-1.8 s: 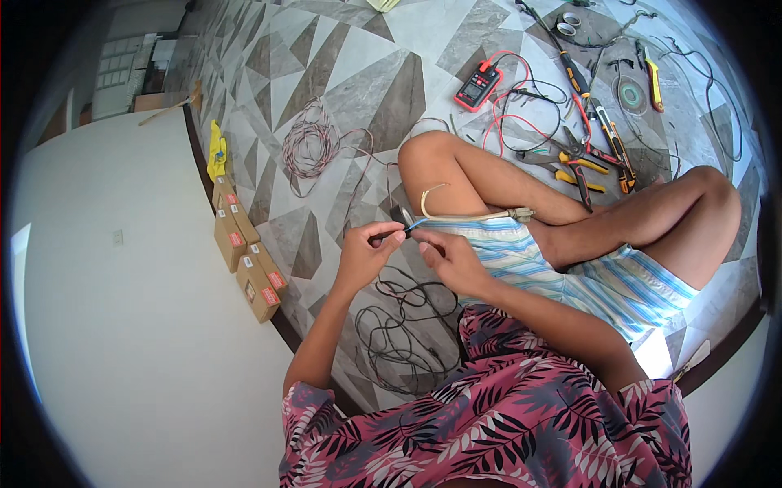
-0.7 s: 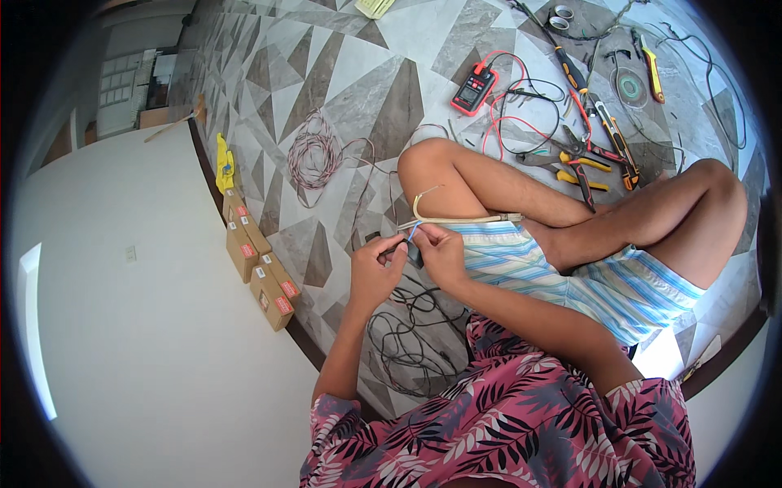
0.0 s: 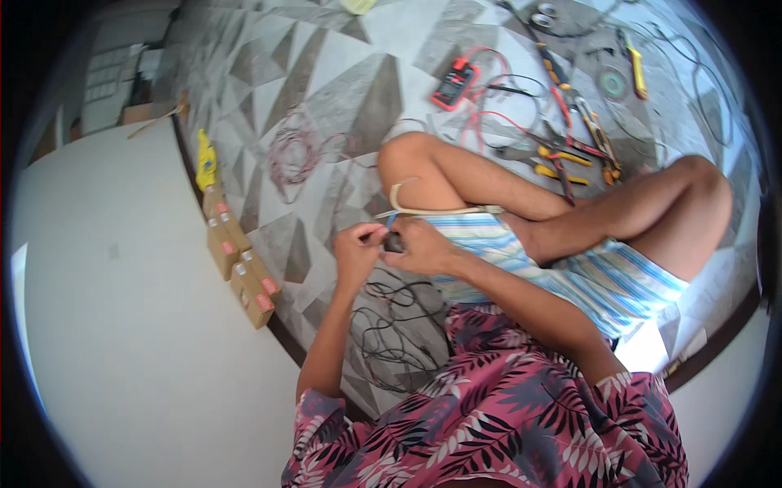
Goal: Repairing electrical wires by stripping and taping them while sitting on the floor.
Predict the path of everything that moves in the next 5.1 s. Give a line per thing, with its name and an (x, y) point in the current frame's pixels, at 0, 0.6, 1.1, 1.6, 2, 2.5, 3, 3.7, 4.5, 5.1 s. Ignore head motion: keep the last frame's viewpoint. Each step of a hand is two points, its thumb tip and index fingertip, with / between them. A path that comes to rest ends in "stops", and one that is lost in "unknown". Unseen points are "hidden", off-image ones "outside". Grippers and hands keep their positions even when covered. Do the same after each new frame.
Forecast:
black electrical tape roll: (393, 243) (441, 264) (482, 282) stops
short beige multi-core cable: (437, 212) (441, 209) (410, 227) (410, 242) (451, 181) (455, 182) (478, 185) (447, 203) (455, 208) (491, 187)
long pink and black twisted wire: (369, 238) (376, 224) (393, 241) (413, 268) (409, 238) (418, 247) (407, 244) (411, 252) (427, 239) (413, 270)
left hand: (382, 230)/(381, 225) (386, 219)/(393, 224) (396, 234)/(409, 237) (403, 255)/(412, 275) (386, 247)/(381, 231) (434, 255)/(423, 226) (422, 259)/(403, 232) (418, 252)/(403, 245) (434, 242)/(431, 232) (411, 279)/(420, 267)
right hand: (382, 256)/(394, 237) (466, 302)/(466, 290) (415, 232)/(405, 226) (429, 238)/(400, 231) (469, 190)/(464, 160) (468, 234)/(459, 210) (445, 231)/(450, 224) (462, 203)/(432, 191) (472, 210)/(448, 207) (462, 223)/(444, 217)

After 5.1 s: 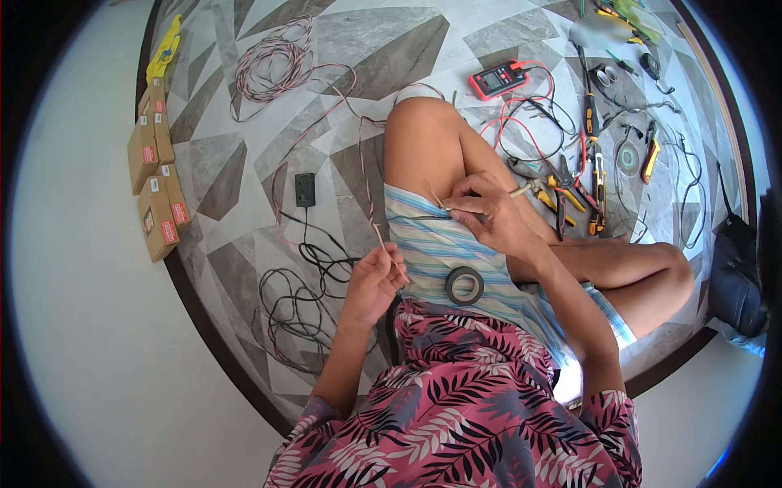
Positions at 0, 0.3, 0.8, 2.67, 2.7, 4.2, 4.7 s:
short beige multi-core cable: (511, 194) (511, 195) (472, 200) (456, 207) (453, 208) (492, 203) (506, 195)
long pink and black twisted wire: (385, 248) (397, 242) (377, 246) (378, 238) (378, 238) (368, 215) (373, 220)
left hand: (379, 257)/(392, 247) (395, 233)/(416, 224) (363, 242)/(381, 234) (360, 210)/(361, 193) (347, 215)/(348, 199) (385, 220)/(361, 188) (374, 228)/(377, 201)
right hand: (462, 216)/(447, 203) (458, 216)/(443, 207) (487, 208)/(457, 196) (452, 214)/(443, 203) (449, 213)/(441, 203) (407, 223)/(403, 217) (412, 214)/(403, 199)

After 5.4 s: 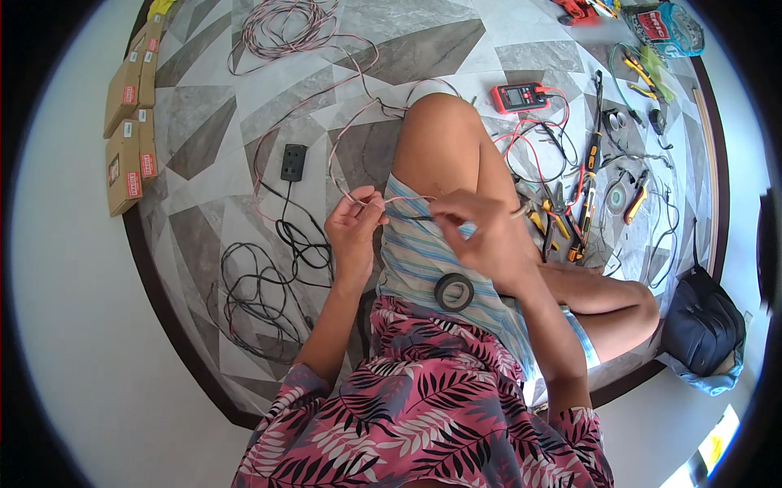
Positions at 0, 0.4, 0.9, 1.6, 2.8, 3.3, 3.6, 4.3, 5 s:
short beige multi-core cable: (518, 212) (492, 221) (496, 230) stops
long pink and black twisted wire: (365, 204) (370, 201) (375, 211) (377, 210) (369, 211) (376, 210) (388, 202) stops
left hand: (377, 201)/(372, 190) (382, 209)/(380, 181) (367, 211)/(384, 199) (371, 209)/(381, 201) (363, 208)/(370, 206) (373, 217)/(385, 196) (394, 204)/(400, 196) (395, 203)/(402, 193) (400, 198)/(404, 196)
right hand: (441, 223)/(436, 212) (407, 219)/(404, 205) (410, 217)/(405, 212) (382, 233)/(388, 232) (368, 243)/(375, 237) (393, 226)/(389, 218) (399, 210)/(399, 206) stops

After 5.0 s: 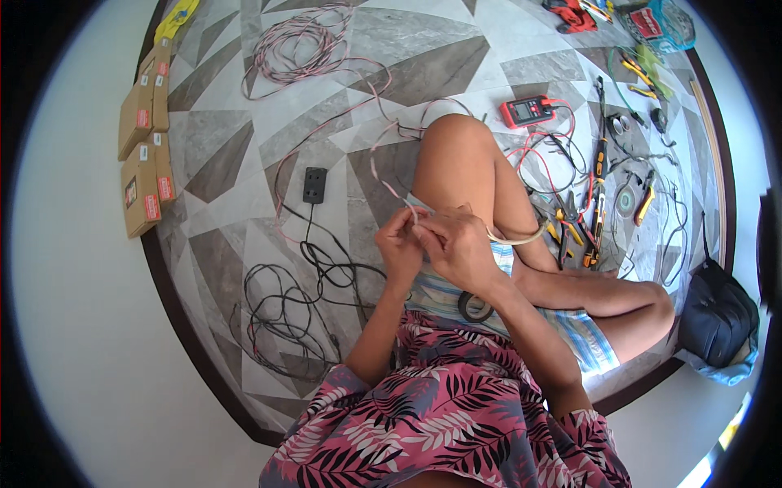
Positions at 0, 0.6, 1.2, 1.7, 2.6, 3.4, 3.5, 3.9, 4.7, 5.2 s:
short beige multi-core cable: (512, 242) (513, 243) (538, 243) (531, 245) (535, 239) (536, 239) (538, 240) (539, 238) (525, 241) (511, 236)
long pink and black twisted wire: (414, 216) (440, 205) (435, 205) (413, 214) (416, 222) (417, 221) (417, 223) (456, 223) (462, 219) (463, 220)
left hand: (421, 216)/(424, 214) (432, 210)/(447, 202) (445, 211)/(451, 202) (414, 212)/(417, 208) (411, 212)/(410, 211) (412, 231)/(424, 206) (413, 229)/(426, 209) (464, 204)/(485, 193) (458, 217)/(465, 211) (462, 223)/(466, 216)
right hand: (423, 230)/(426, 226) (487, 233)/(493, 217) (467, 222)/(470, 211) (458, 233)/(460, 224) (469, 232)/(469, 224) (472, 228)/(473, 220) (472, 228)/(475, 220) (471, 229)/(477, 220) (487, 240)/(487, 225) (494, 229)/(499, 221)

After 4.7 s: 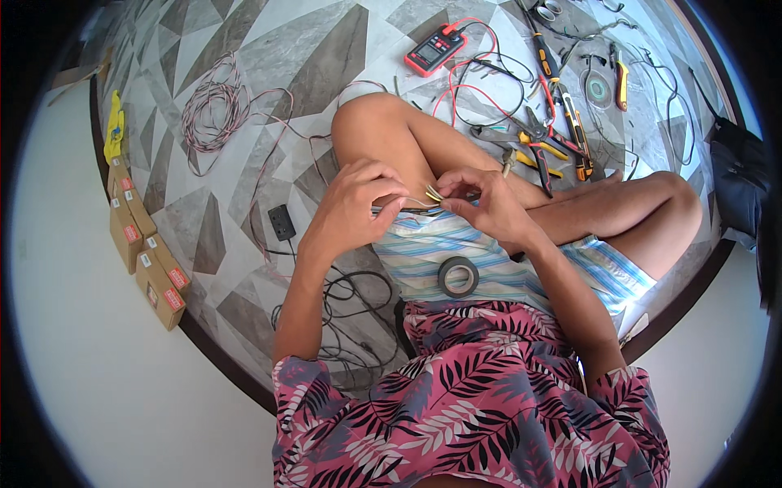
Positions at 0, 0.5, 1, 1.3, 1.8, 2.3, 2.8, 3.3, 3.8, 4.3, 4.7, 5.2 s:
short beige multi-core cable: (489, 189) (467, 192) (463, 188) (466, 189) (474, 186) (464, 170) (469, 151) (473, 156) (467, 154) (460, 182) (485, 169) (472, 175)
long pink and black twisted wire: (403, 200) (403, 202) (419, 200) (433, 202) (426, 197) (430, 183) (424, 180) (426, 184) (422, 185) (402, 207) (401, 198) (402, 196)
left hand: (398, 200)/(402, 192) (403, 205)/(404, 196) (422, 192)/(420, 183) (438, 201)/(431, 194) (438, 194)/(432, 200) (441, 178)/(444, 175) (433, 161)/(448, 158) (438, 178)/(450, 160) (431, 174)/(447, 158) (411, 203)/(420, 189) (412, 209)/(412, 188) (417, 192)/(413, 173)
right hand: (445, 206)/(440, 190) (448, 191)/(451, 181) (453, 187)/(454, 168) (457, 181)/(459, 155) (513, 166)/(521, 160) (455, 149)/(461, 159) (539, 170)/(538, 160) (546, 166)/(548, 161) (549, 182)/(560, 172) (496, 192)/(493, 176) (432, 206)/(425, 193) (427, 200)/(421, 192)

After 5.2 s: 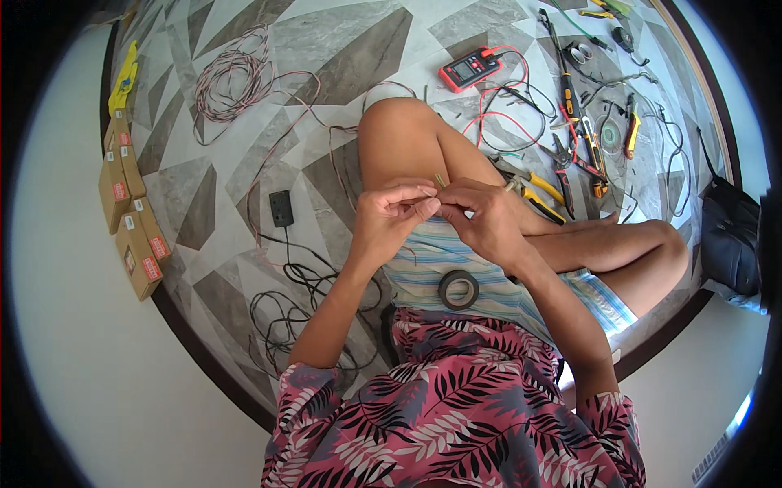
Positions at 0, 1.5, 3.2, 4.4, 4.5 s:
short beige multi-core cable: (489, 195) (502, 202) (505, 195) (500, 202) (500, 201)
long pink and black twisted wire: (418, 203) (389, 220) (403, 219) (400, 215) (400, 213)
red and black wire stripper: (567, 165) (600, 171) (535, 237) (527, 233) (527, 233)
left hand: (433, 201)/(432, 183) (487, 182)/(490, 174) (511, 200)/(494, 185) (530, 224)/(478, 211) (531, 223)/(479, 211)
right hand: (441, 211)/(437, 202) (586, 202)/(588, 166) (537, 273)/(525, 237) (525, 266)/(516, 238) (524, 264)/(517, 233)

